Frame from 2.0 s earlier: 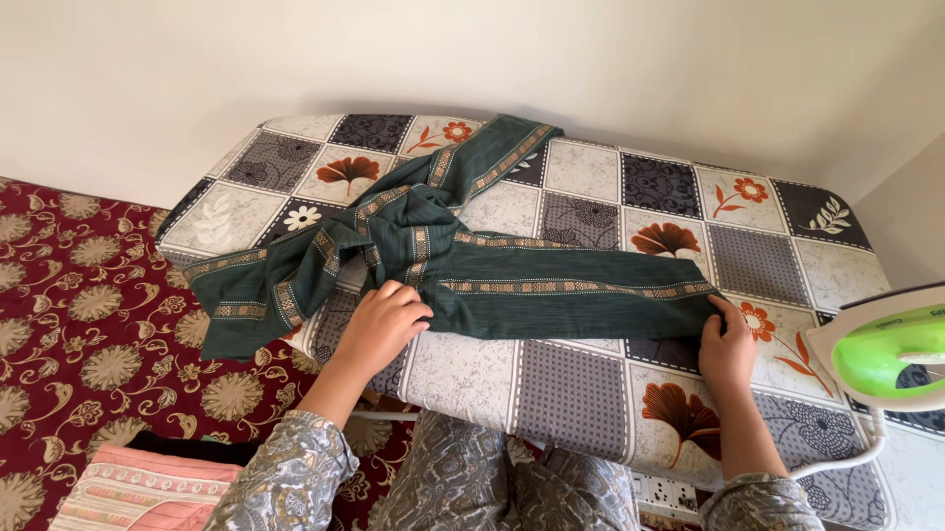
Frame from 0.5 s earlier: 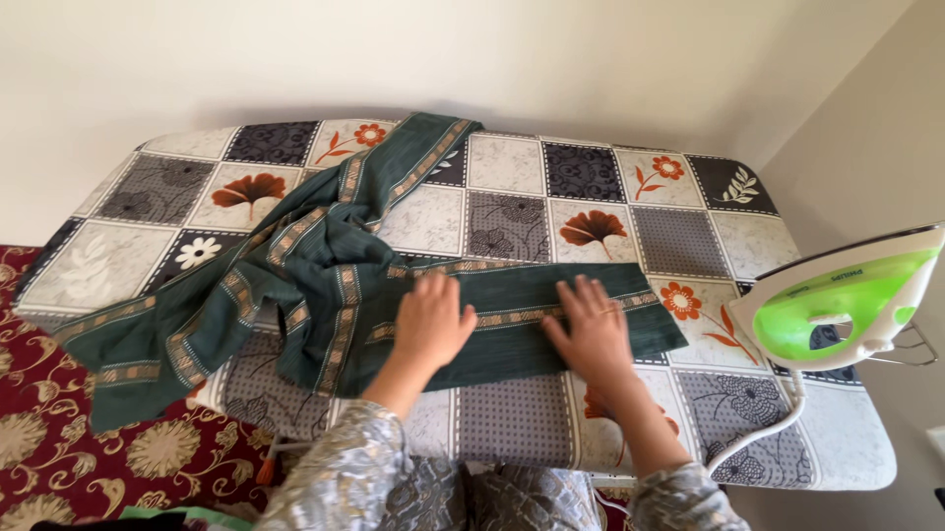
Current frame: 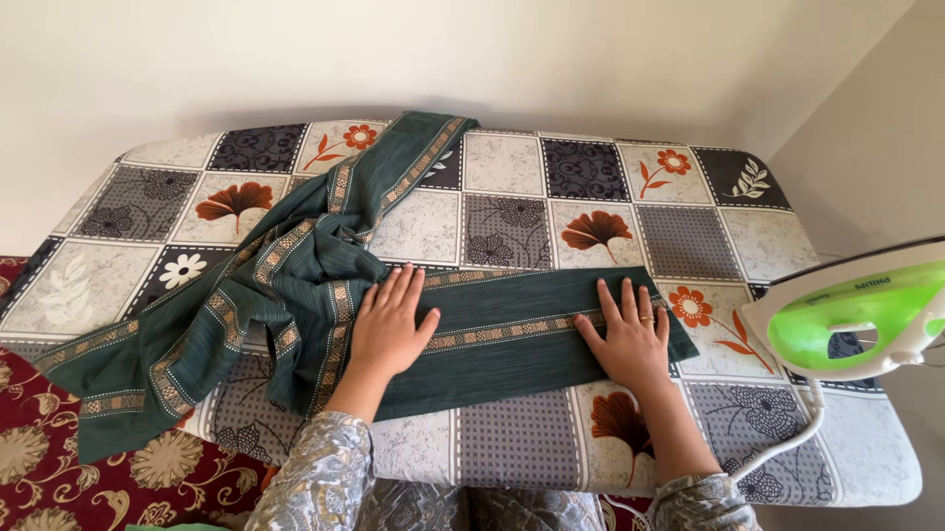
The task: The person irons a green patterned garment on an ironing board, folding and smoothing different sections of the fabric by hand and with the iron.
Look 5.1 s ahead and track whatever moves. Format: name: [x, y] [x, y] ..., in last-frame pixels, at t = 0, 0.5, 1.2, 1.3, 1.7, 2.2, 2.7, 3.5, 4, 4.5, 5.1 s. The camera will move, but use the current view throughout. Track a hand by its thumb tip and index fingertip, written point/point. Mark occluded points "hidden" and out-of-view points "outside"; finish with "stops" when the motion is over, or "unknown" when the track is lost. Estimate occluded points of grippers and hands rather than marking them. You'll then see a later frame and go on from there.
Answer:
green and white steam iron: [856, 317] [856, 317] [856, 317] [856, 317] [856, 317] [856, 317] [861, 312] [835, 353] [695, 378] [483, 379] [448, 375]
left hand: [437, 312]/[420, 274] [436, 313]/[421, 273] [434, 318]/[422, 274] [432, 318]/[421, 275] [422, 348]/[413, 308] [423, 342]/[406, 302] [423, 342]/[408, 304] [424, 341]/[409, 303] [425, 339]/[411, 303] [365, 340]/[362, 294] [353, 328]/[347, 292]
right hand: [576, 319]/[600, 285] [537, 322]/[559, 284] [631, 330]/[668, 304] [647, 351]/[685, 326] [674, 378]/[699, 349] [775, 396]/[816, 395] [807, 372]/[856, 361] [774, 407]/[801, 401] [749, 376]/[720, 338] [507, 350]/[486, 355] [523, 441]/[550, 365]

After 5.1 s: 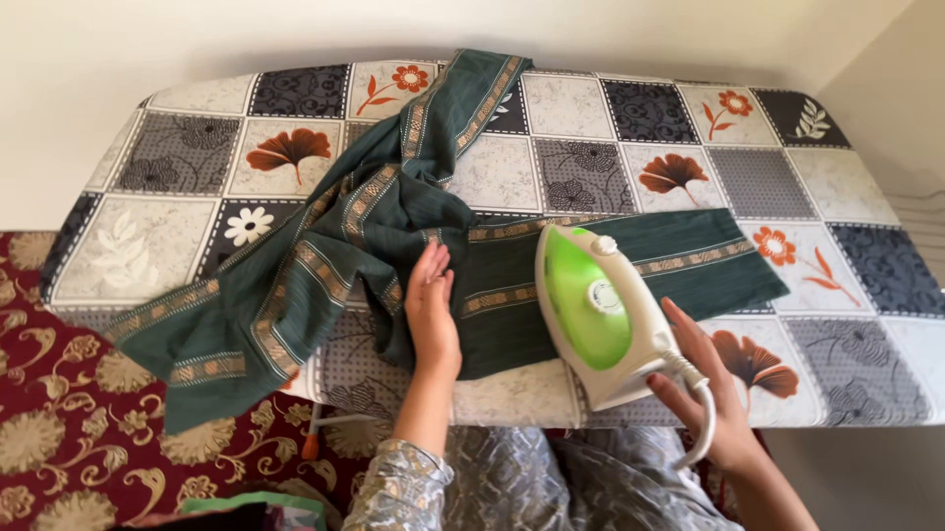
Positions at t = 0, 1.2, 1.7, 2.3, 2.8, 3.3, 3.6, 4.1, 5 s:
green and white steam iron: [605, 314] [587, 287] [577, 246] [576, 311] [553, 317] [541, 297] [555, 380] [524, 312] [543, 413]
left hand: [443, 280]/[432, 243] [451, 306]/[446, 270] [446, 315]/[444, 276] [437, 310]/[433, 267] [431, 304]/[426, 265] [420, 305]/[424, 267] [421, 305]/[426, 268] [415, 308]/[421, 270] [412, 308]/[423, 274]
right hand: [656, 380]/[676, 304] [579, 307]/[572, 240] [570, 254]/[565, 192] [571, 311]/[575, 240] [553, 324]/[555, 253] [535, 302]/[541, 236] [545, 408]/[548, 325] [517, 315]/[537, 249] [540, 438]/[539, 352]

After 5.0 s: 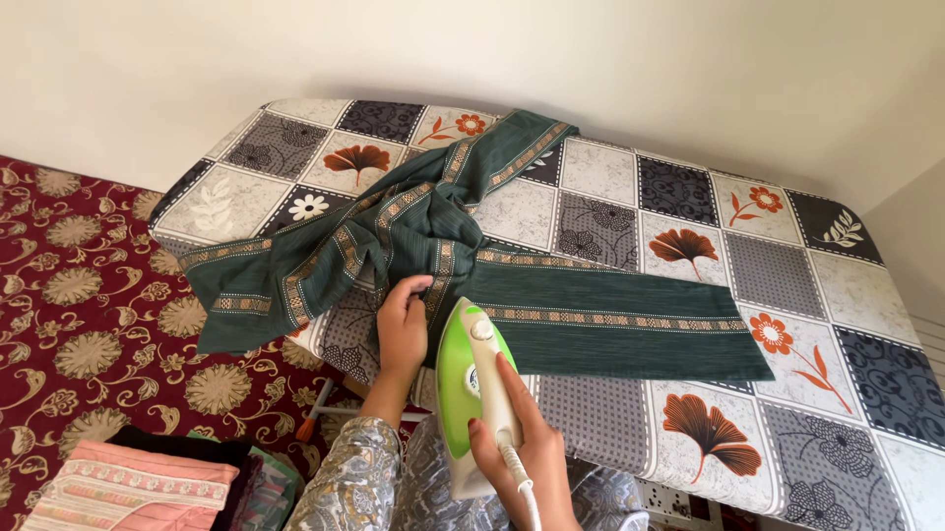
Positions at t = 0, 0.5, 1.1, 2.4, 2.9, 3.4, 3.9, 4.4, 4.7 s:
green and white steam iron: [477, 395] [536, 317] [696, 341] [534, 350] [681, 349] [767, 409] [749, 354] [758, 342] [799, 408]
left hand: [414, 306]/[431, 280] [441, 313]/[452, 284] [451, 312]/[457, 295] [464, 312]/[452, 278] [460, 315]/[455, 287] [452, 311]/[455, 290] [451, 308]/[456, 289] [444, 309]/[455, 290] [442, 309]/[452, 290]
right hand: [476, 426]/[499, 357] [534, 311]/[567, 267] [706, 324]/[753, 300] [534, 360]/[552, 310] [685, 336]/[730, 307] [779, 406]/[834, 373] [787, 363]/[806, 318] [790, 349]/[807, 308] [847, 429]/[866, 381]

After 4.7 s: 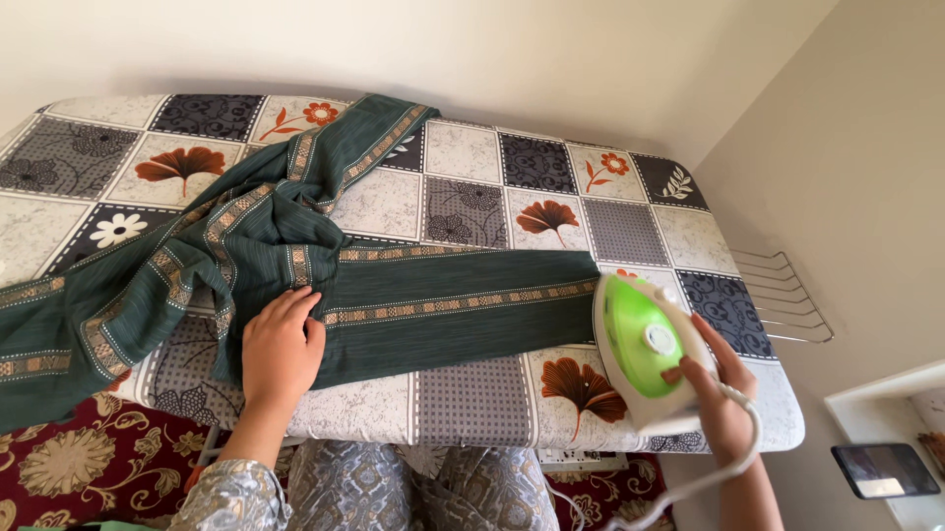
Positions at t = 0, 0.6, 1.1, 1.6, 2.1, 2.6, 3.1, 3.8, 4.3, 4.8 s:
green and white steam iron: [650, 351] [615, 304] [603, 344] [581, 300] [575, 368] [556, 288] [532, 363] [518, 293] [497, 313] [488, 323]
right hand: [686, 362]/[696, 317] [643, 307]/[653, 266] [629, 352]/[649, 307] [600, 299]/[618, 260] [597, 382]/[623, 336] [570, 281]/[588, 246] [548, 378]/[571, 327] [528, 284]/[549, 245] [509, 315]/[529, 270] [503, 329]/[518, 281]

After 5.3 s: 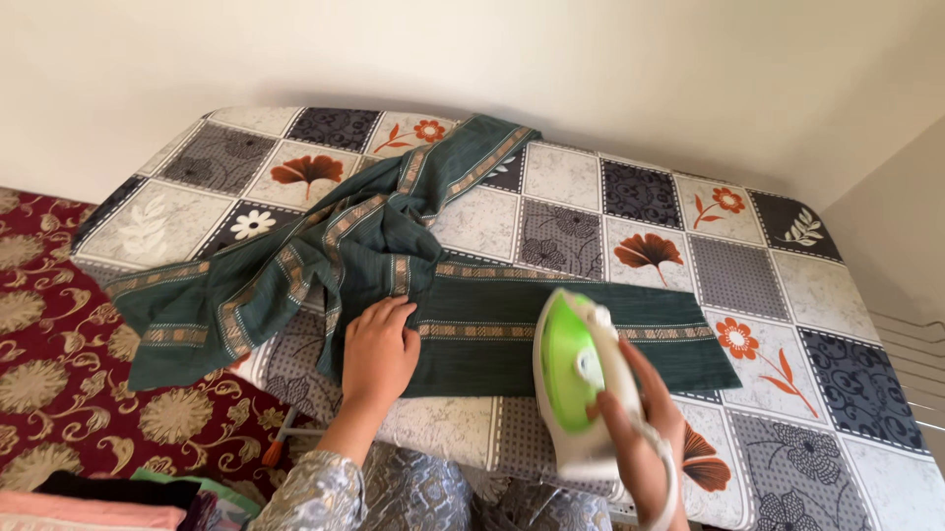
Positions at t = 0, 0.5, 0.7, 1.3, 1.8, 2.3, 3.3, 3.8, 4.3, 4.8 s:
green and white steam iron: [585, 381] [569, 361] [576, 419] [543, 332] [548, 323] [529, 348] [485, 355] [482, 316] [452, 337] [459, 318]
left hand: [407, 328]/[414, 307] [406, 330]/[412, 310] [405, 332]/[413, 310] [403, 335]/[411, 299] [598, 353]/[551, 291] [555, 370]/[531, 307] [497, 370]/[480, 304] [490, 320]/[475, 260] [452, 346]/[444, 280] [472, 327]/[452, 264]
right hand: [604, 399]/[621, 343] [580, 364]/[602, 314] [592, 447]/[620, 381] [530, 345]/[580, 284] [591, 422]/[615, 385] [582, 425]/[601, 393] [581, 425]/[601, 392] [580, 426]/[600, 391] [579, 426]/[599, 393] [628, 411]/[623, 389]

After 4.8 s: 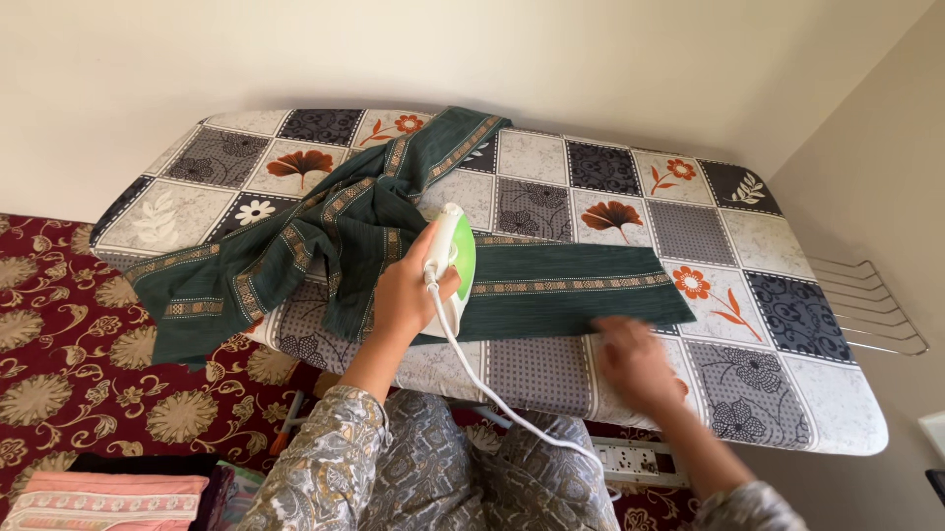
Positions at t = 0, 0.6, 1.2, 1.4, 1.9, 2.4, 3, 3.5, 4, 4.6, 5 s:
green and white steam iron: [446, 268] [443, 284] [445, 249] [443, 255] [427, 320] [432, 261] [418, 310] [426, 295] [433, 265] [405, 324] [438, 273]
left hand: [458, 273]/[437, 224] [449, 290]/[434, 234] [451, 250]/[433, 204] [453, 255]/[432, 210] [422, 339]/[406, 284] [437, 264]/[415, 215] [414, 320]/[396, 268] [421, 304]/[411, 254] [431, 268]/[420, 222] [390, 341]/[382, 286] [432, 279]/[423, 232]
right hand: [601, 351]/[596, 333] [705, 325]/[725, 310] stops

